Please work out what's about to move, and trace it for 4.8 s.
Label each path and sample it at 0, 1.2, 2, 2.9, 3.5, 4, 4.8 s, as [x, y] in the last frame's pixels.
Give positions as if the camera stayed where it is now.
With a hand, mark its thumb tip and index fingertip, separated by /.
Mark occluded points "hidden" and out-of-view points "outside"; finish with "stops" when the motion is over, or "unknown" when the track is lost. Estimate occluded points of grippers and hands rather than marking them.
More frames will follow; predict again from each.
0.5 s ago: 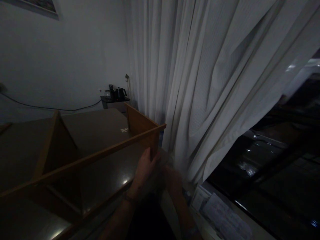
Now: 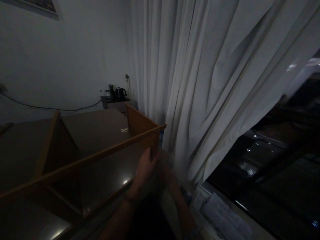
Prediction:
right hand: [164, 166]/[157, 175] [163, 168]/[160, 175] [160, 173]/[158, 168] [165, 170]/[161, 169] [163, 167]/[159, 175] [164, 167]/[162, 172] [165, 169]/[165, 169]

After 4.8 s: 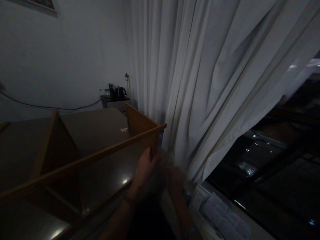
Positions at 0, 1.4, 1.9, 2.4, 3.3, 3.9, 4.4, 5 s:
right hand: [164, 169]/[165, 169] [163, 168]/[162, 170] [165, 165]/[162, 169] [163, 168]/[165, 170] [164, 167]/[159, 173] [162, 169]/[161, 171] [166, 163]/[160, 171] [163, 166]/[163, 173]

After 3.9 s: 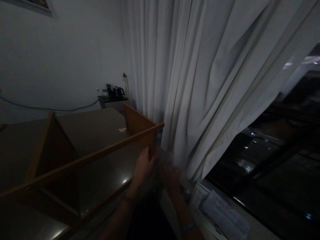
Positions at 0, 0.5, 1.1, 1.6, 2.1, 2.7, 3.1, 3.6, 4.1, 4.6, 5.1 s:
right hand: [161, 168]/[161, 170] [165, 162]/[159, 171] [162, 166]/[162, 172] [163, 165]/[158, 173] [161, 172]/[160, 168] [161, 171]/[161, 168] [161, 171]/[159, 170] [161, 167]/[160, 170] [162, 165]/[159, 171] stops

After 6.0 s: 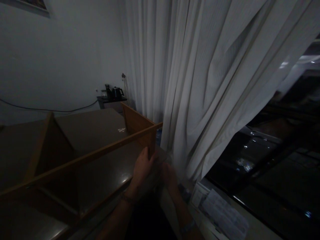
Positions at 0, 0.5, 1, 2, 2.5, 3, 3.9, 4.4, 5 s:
right hand: [163, 163]/[160, 167] [162, 167]/[161, 166] [162, 167]/[160, 169] [159, 166]/[157, 174] [159, 164]/[155, 176] [158, 171]/[159, 171] [159, 166]/[158, 169] [163, 163]/[157, 175] [162, 168]/[162, 166]

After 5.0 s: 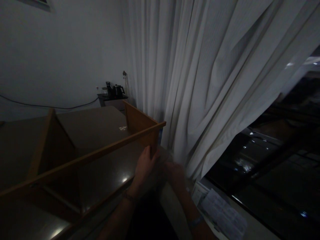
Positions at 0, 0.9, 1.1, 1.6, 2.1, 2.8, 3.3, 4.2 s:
right hand: [163, 167]/[164, 165] [162, 162]/[158, 174] [162, 164]/[157, 173] [160, 169]/[162, 169] [166, 161]/[160, 171] [164, 166]/[165, 169] [163, 164]/[159, 174] [161, 168]/[161, 169]

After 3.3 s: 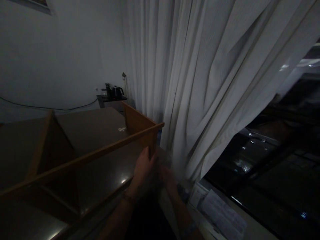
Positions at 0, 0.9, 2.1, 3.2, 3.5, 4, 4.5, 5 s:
right hand: [161, 165]/[158, 175] [159, 169]/[159, 170] [158, 165]/[155, 172] [164, 164]/[160, 170] [162, 168]/[163, 170] [162, 165]/[158, 173] [160, 169]/[158, 171] [163, 165]/[160, 173]

